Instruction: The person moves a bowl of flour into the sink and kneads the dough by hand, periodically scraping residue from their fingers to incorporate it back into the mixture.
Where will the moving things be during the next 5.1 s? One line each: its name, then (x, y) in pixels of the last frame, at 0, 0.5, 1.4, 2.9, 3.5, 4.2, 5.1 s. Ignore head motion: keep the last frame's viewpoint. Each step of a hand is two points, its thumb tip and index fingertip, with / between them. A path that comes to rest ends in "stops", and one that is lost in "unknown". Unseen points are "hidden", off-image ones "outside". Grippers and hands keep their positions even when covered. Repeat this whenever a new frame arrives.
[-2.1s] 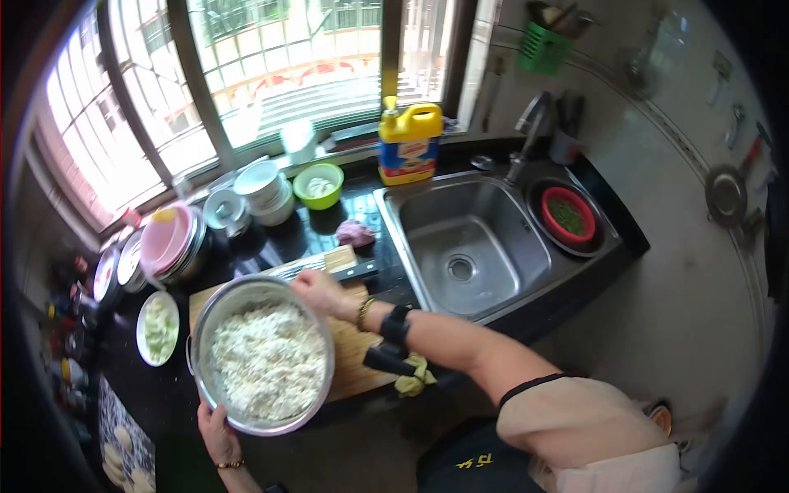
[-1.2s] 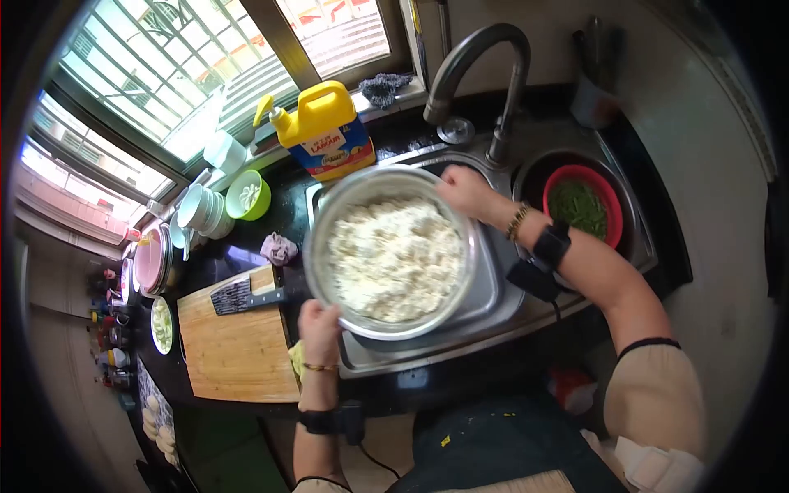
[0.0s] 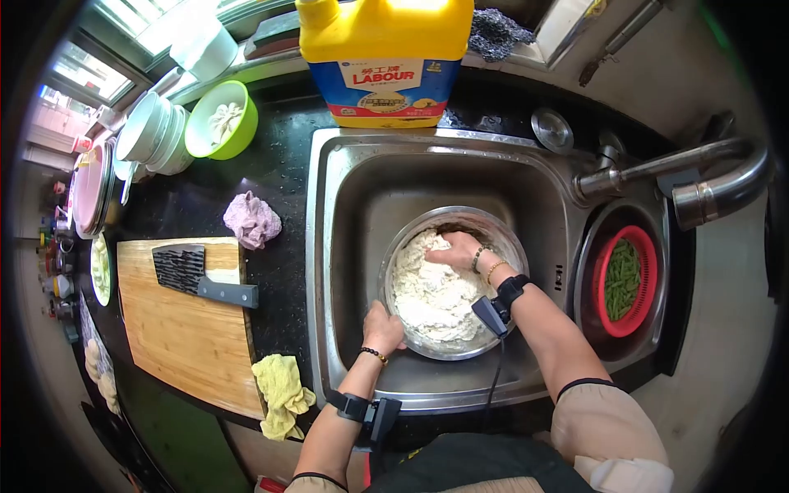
white flour dough: (441, 287) (446, 289) (452, 283) (446, 290) (455, 283) (445, 294) (459, 288)
right hand: (428, 252)/(441, 235) (452, 320)/(457, 296) (450, 307)/(455, 297) (463, 319)/(452, 309) (439, 304)/(435, 296) (442, 280)/(438, 252) (454, 319)/(434, 304)

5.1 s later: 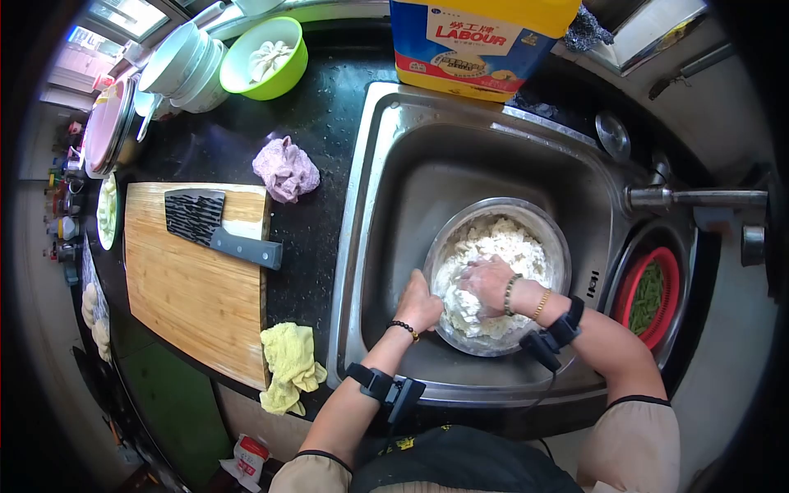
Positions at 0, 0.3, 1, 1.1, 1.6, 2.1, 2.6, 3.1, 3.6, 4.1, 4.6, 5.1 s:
white flour dough: (493, 276) (491, 278) (493, 278) (492, 278) (490, 281) (479, 284) (489, 286) (492, 286) (490, 282) (485, 291) (499, 281) (489, 285)
right hand: (483, 308)/(465, 289) (502, 315)/(496, 308) (472, 280)/(461, 256) (469, 276)/(461, 253) (505, 283)/(537, 238) (469, 242)/(472, 245) (485, 322)/(488, 305) (477, 309)/(474, 299) (483, 284)/(476, 270) (455, 253)/(471, 226) (455, 297)/(452, 282) (487, 242)/(490, 221)

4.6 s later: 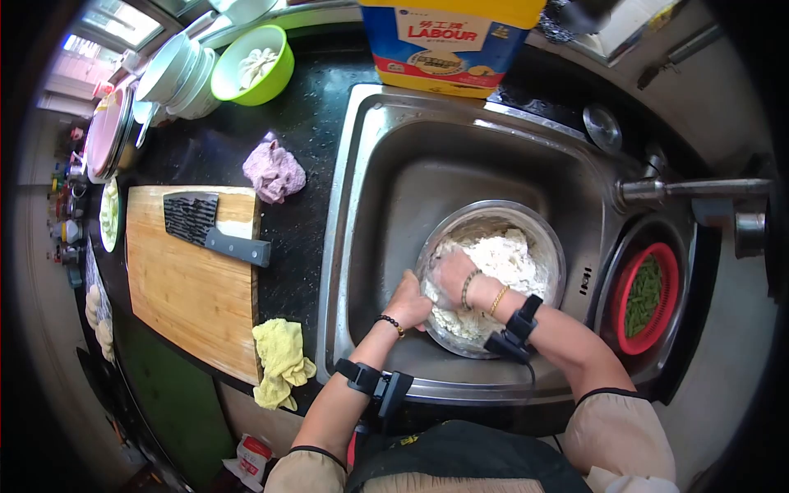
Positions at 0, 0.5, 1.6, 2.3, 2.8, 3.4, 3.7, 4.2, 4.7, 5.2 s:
white flour dough: (489, 279) (479, 282) (488, 266) (484, 263) (479, 275) (467, 273) (467, 274) (470, 282) stops
left hand: (424, 298)/(415, 284) (424, 299)/(414, 284) (427, 297)/(424, 282) (427, 304)/(416, 290) (416, 252)/(392, 244) (418, 255)/(405, 258) stops
right hand: (445, 294)/(442, 279) (476, 239)/(479, 218) (493, 320)/(487, 310) (466, 288)/(464, 283) (493, 282)/(511, 254) (474, 228)/(479, 231) (459, 271)/(478, 259) (459, 332)/(460, 310) (471, 285)/(467, 268) (479, 271)/(477, 250)

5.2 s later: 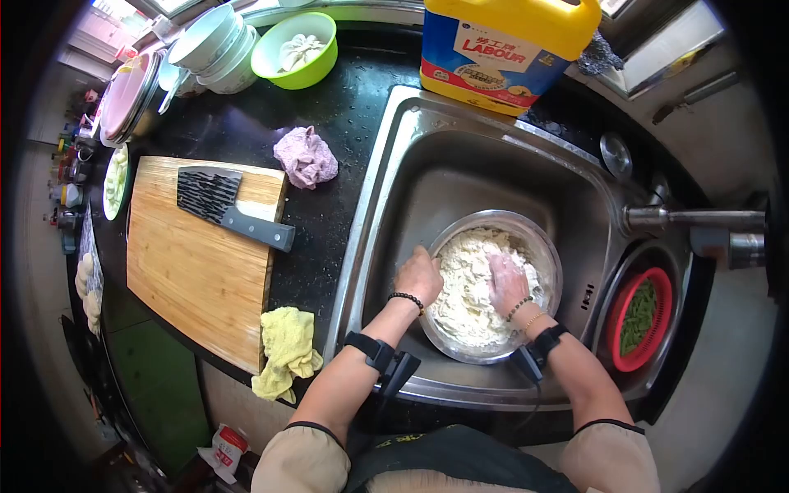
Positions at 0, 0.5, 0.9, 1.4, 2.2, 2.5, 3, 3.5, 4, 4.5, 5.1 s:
white flour dough: (483, 288) (479, 290) (473, 299) (485, 290) (488, 289) (491, 283) (488, 284) (482, 283) (479, 281) (472, 277) (481, 284)
left hand: (437, 260)/(421, 260) (435, 259)/(422, 258) (436, 272)/(424, 260) (440, 268)/(428, 262) (439, 268)/(427, 264) (437, 271)/(424, 268) (422, 288)/(401, 276) (425, 262)/(411, 251) (425, 269)/(413, 259) (425, 269)/(416, 256) (429, 270)/(418, 252)
right hand: (488, 280)/(488, 259) (475, 230)/(481, 231) (451, 292)/(458, 265) (500, 333)/(486, 316) (482, 311)/(478, 303) (476, 292)/(474, 284) (478, 326)/(460, 302) (509, 292)/(532, 270) (508, 237)/(510, 244) (474, 255)/(474, 249) (477, 326)/(474, 322)

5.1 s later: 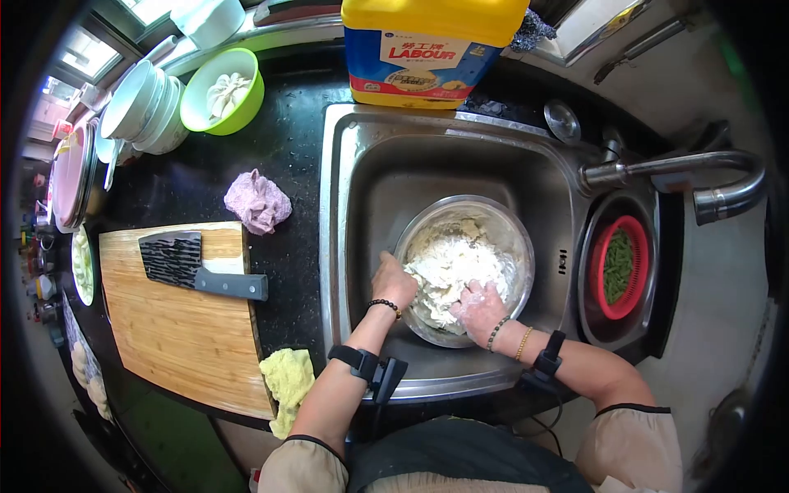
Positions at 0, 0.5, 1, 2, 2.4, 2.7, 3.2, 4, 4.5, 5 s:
left hand: (403, 276)/(388, 261) (403, 274)/(391, 265) (402, 274)/(389, 266) (406, 277)/(395, 262) (407, 276)/(395, 257) (407, 278)/(398, 261) (409, 279)/(397, 263) (400, 281)/(374, 269) (405, 256)/(392, 259) (405, 257)/(392, 259)
right hand: (463, 317)/(460, 313) (452, 303)/(452, 303) (459, 297)/(459, 292) (445, 279)/(444, 260) (483, 312)/(473, 288) (483, 317)/(470, 300) (460, 296)/(452, 274) (479, 295)/(481, 263) (483, 226)/(479, 240) (435, 253)/(438, 242)

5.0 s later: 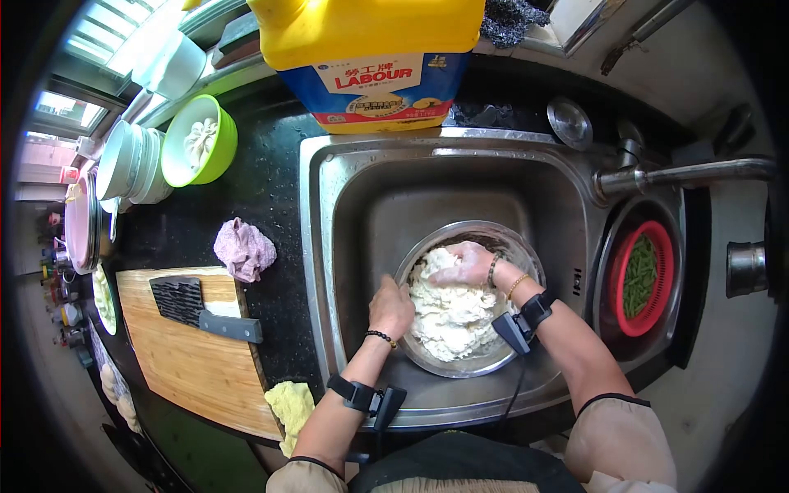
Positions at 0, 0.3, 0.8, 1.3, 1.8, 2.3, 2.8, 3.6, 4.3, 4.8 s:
white flour dough: (454, 306) (456, 305) (467, 303) (460, 301) (457, 307) (457, 308) (470, 307) (470, 303) (472, 304) (481, 304)
left hand: (404, 285)/(392, 287) (405, 286)/(394, 285) (403, 288)/(394, 285) (404, 289)/(393, 289) (406, 289)/(395, 287) (404, 292)/(392, 289) (407, 299)/(398, 274) (411, 301)/(400, 283) (410, 303)/(399, 289) (407, 323)/(390, 314)
right hand: (433, 282)/(440, 266) (463, 331)/(464, 298) (455, 338)/(450, 328) (447, 301)/(438, 292) (472, 321)/(462, 279) (420, 273)/(434, 252) (455, 332)/(450, 308) (463, 335)/(465, 322) (440, 302)/(445, 291) (480, 317)/(482, 285)

